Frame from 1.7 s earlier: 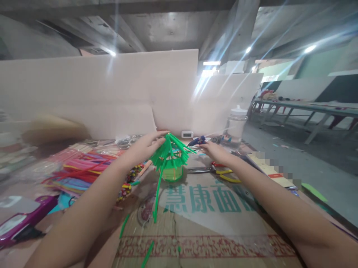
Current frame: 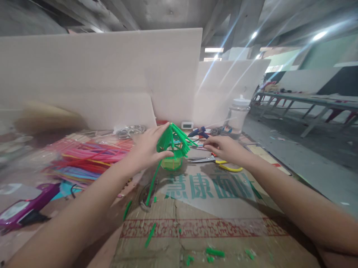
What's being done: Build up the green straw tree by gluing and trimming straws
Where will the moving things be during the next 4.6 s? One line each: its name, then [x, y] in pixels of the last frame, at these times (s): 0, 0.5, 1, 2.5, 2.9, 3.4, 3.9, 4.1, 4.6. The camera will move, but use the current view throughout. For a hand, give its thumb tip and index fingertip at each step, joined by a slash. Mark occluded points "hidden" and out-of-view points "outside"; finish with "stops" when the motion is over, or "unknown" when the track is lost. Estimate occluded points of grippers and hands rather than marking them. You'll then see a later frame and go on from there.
red and yellow handled scissors: [216, 160] [216, 160] [216, 160] [229, 154] [219, 160] [215, 162] stops
long green straw piece: [153, 182] [167, 187] [167, 184] [165, 185] [165, 185] [166, 188] stops
left hand: [174, 151]/[171, 124] [168, 150]/[165, 131] [171, 131]/[175, 126] [175, 126]/[178, 126] [180, 127]/[183, 127] [185, 129]/[187, 127] stops
right hand: [205, 146]/[204, 149] [175, 145]/[177, 151] [177, 147]/[179, 151] [229, 163]/[216, 154] [216, 171]/[212, 164] [212, 172]/[207, 166] [211, 173]/[207, 166] [211, 172]/[209, 167] [212, 170]/[208, 167]

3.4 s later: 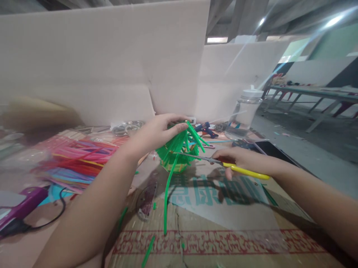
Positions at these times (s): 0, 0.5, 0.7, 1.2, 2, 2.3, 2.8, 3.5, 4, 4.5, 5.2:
red and yellow handled scissors: [224, 164] [223, 164] [223, 164] [223, 163] [224, 162] [223, 163] [222, 164] [223, 164] [221, 179] [220, 175] [218, 168]
long green straw piece: [167, 194] [167, 196] [170, 195] [167, 194] [165, 194] [159, 193] [155, 194] [160, 195] [152, 219] [152, 219] [152, 213]
left hand: [188, 125]/[191, 122] [188, 125]/[191, 122] [188, 125]/[191, 122] [188, 125]/[191, 122] [188, 125]/[191, 122] [189, 125]/[192, 122] [189, 125]/[194, 122] [190, 126]/[194, 122] [181, 121]/[183, 120] [181, 128]/[182, 123] [181, 125]/[182, 121]
right hand: [220, 175]/[214, 167] [219, 176]/[213, 167] [219, 174]/[215, 168] [220, 172]/[215, 168] [217, 175]/[219, 167] [217, 174]/[215, 166] [216, 176]/[217, 168] [221, 171]/[223, 171] [230, 182]/[214, 175] unknown

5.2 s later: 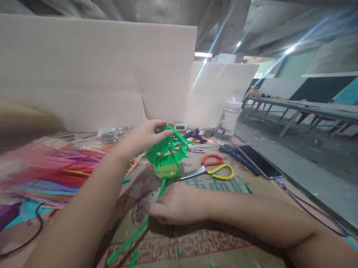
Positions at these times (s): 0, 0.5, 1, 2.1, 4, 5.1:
green straw tree: [167, 153] [168, 154] [173, 156] [169, 152] stops
blue hot glue gun: [194, 135] [194, 135] [194, 135] [194, 135] [205, 124] [212, 126]
long green straw piece: [147, 221] [194, 162] [202, 156] [191, 143] [206, 186] [206, 186]
left hand: [174, 132]/[175, 128] [172, 121]/[173, 119] [188, 147]/[194, 141] [169, 119]/[166, 126] [172, 130]/[175, 128] [168, 130]/[166, 129]
right hand: [156, 215]/[156, 215] [190, 163]/[191, 157] [193, 153]/[195, 153] [193, 151]/[196, 155] [199, 129]/[201, 130] [206, 132]/[198, 138]

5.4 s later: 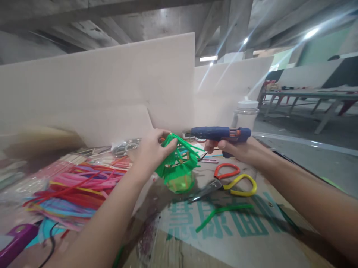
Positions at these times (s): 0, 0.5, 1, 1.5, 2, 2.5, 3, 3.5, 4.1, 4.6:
blue hot glue gun: [220, 135] [220, 139] [217, 142] [217, 143] [217, 143] [218, 141] [219, 145] [219, 149] stops
left hand: [175, 141]/[172, 138] [181, 140]/[182, 139] stops
right hand: [214, 143]/[209, 149] [213, 149]/[213, 155] [212, 151]/[216, 154] [211, 152]/[212, 151] [210, 154]/[212, 153] [210, 152]/[211, 153] [215, 158]/[204, 149] [212, 164]/[201, 149] [210, 165]/[203, 152] [210, 162]/[207, 152]

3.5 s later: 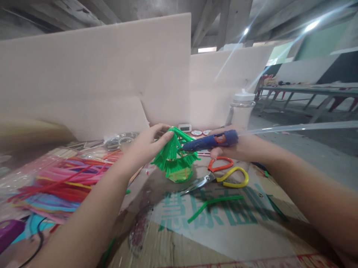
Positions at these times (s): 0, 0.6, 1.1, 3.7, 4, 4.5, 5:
right hand: [205, 157]/[195, 141] [203, 157]/[197, 144] [203, 155]/[201, 145] [203, 157]/[198, 144] [203, 157]/[201, 144] unknown

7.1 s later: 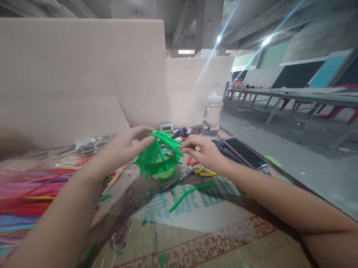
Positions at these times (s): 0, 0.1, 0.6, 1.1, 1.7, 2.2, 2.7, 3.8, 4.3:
long green straw piece: [190, 191] [190, 191] [185, 195] [177, 158] [176, 154] [172, 158] [162, 157] [165, 161] [164, 163]
left hand: [156, 137]/[156, 135] [155, 136]/[156, 134] [153, 132]/[153, 130] [153, 133]/[153, 128] [166, 145]/[161, 152] [151, 139]/[147, 147] [154, 142]/[149, 149] [154, 135]/[156, 126] [156, 140]/[156, 127]
right hand: [183, 148]/[182, 151] [190, 137]/[191, 141] [190, 192]/[182, 185] [181, 160]/[180, 162] [180, 160]/[184, 162] [180, 167]/[185, 175] [161, 167]/[165, 171] [158, 164]/[157, 169] [157, 165]/[156, 171]

